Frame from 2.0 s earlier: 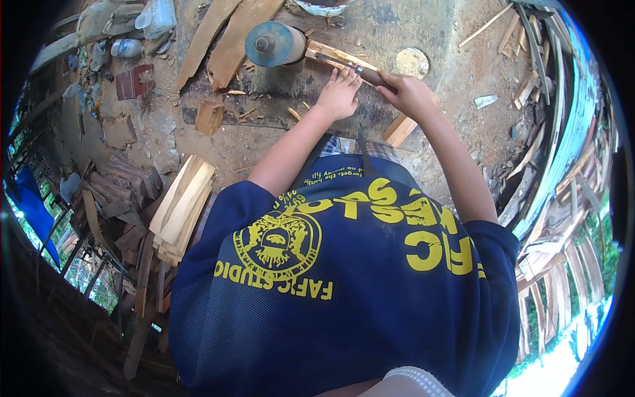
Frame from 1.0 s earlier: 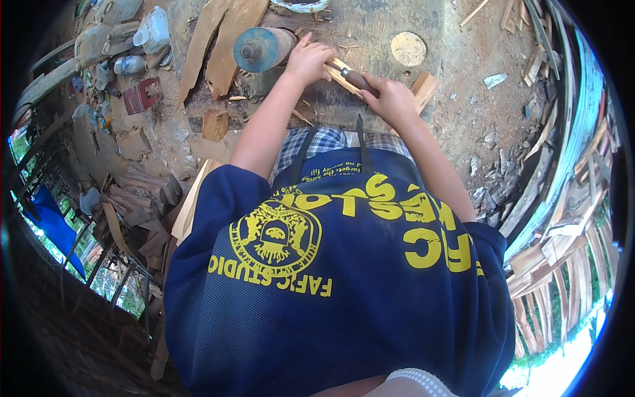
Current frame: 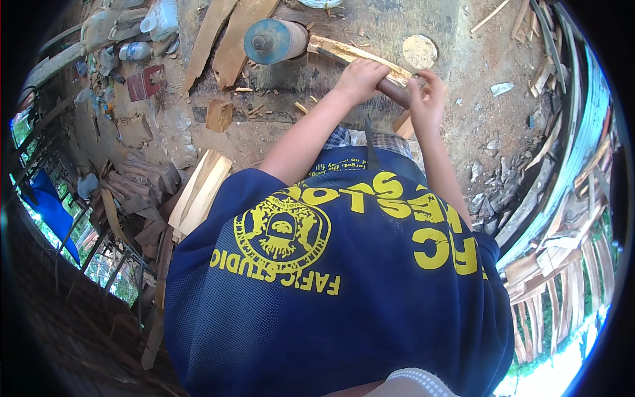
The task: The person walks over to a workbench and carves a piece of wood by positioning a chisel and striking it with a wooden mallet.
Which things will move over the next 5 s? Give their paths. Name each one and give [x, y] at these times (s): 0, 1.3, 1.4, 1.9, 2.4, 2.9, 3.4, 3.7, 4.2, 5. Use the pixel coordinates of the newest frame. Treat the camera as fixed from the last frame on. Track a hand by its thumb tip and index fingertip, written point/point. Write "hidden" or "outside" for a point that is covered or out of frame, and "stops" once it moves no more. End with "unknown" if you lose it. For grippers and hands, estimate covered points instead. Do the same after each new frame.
chisel with brown handle: [383, 86] [384, 81] [387, 76] [387, 74] [393, 82] [385, 80] [374, 68] [386, 72] [393, 76] [392, 77]
wooden block mallet: [405, 123] [428, 127] [429, 132] [443, 148] [448, 147] [437, 139] [479, 167] [432, 120] [432, 120] [510, 216]
left hand: [381, 85]/[384, 75] [373, 82]/[386, 72] [375, 77]/[387, 67] [378, 74]/[390, 67] [383, 85]/[395, 74] [375, 84]/[387, 72] [367, 71]/[377, 59] [376, 76]/[386, 66] [382, 78]/[393, 69] [383, 78]/[394, 71]
right hand: [406, 86]/[418, 78] [414, 122]/[412, 119] [416, 127]/[413, 124] [430, 140]/[427, 137] [430, 140]/[434, 137] [423, 140]/[423, 135] [462, 162]/[467, 149] [430, 134]/[428, 126] [424, 126]/[421, 123] [492, 186]/[490, 181]

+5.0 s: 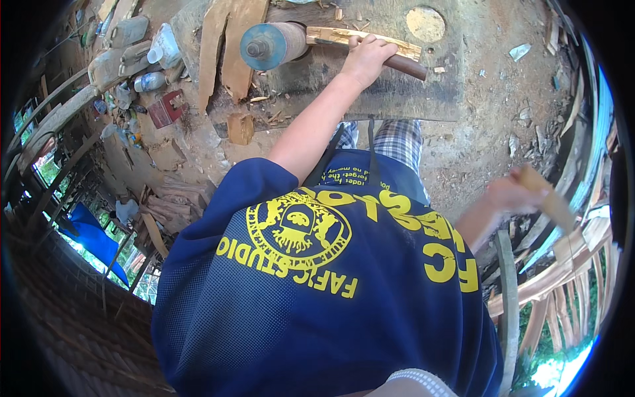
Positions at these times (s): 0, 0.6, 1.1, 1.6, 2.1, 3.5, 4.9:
chisel with brown handle: [394, 62] [396, 72] [401, 74] [398, 70] [392, 72] [388, 68] [434, 80]
pale curved wood workpiece: [363, 40] [379, 42] [373, 40] [367, 41] [388, 66] stops
wooden block mallet: [544, 197] [502, 146] [476, 129] [477, 128] [550, 169] [474, 125] [495, 149]
left hand: [385, 65]/[393, 54] [388, 72]/[401, 63] [392, 78]/[404, 68] [386, 74]/[396, 65] [390, 75]/[394, 67] [387, 63]/[390, 55] [431, 83]/[435, 74]
right hand: [521, 163]/[518, 158] [499, 147]/[493, 144] [472, 138]/[468, 138] [474, 139]/[470, 139] [544, 176]/[539, 168] [485, 155]/[479, 148] [489, 162]/[482, 155]

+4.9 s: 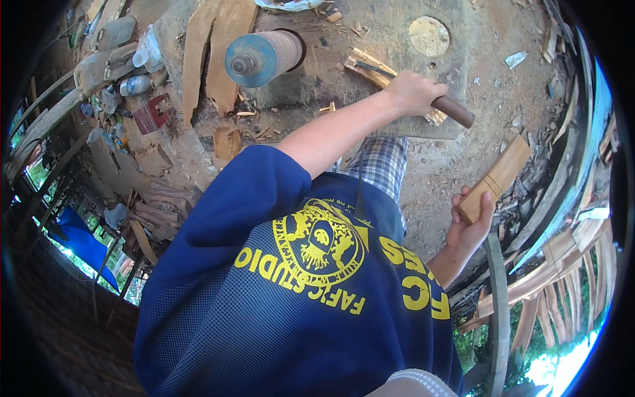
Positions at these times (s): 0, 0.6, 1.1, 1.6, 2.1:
chisel with brown handle: [437, 102] [348, 55] [355, 53] [360, 60] [353, 55]
wooden block mallet: [495, 180] [441, 89] [439, 83] [435, 83] [433, 83]
left hand: [433, 105]/[438, 96] [364, 67]/[344, 59] [363, 66]/[347, 55] [371, 74]/[350, 64] [362, 70]/[345, 65]
right hand: [489, 194]/[482, 184] [432, 104]/[434, 103] [430, 97]/[429, 94] [426, 94]/[426, 90] [424, 95]/[423, 93]

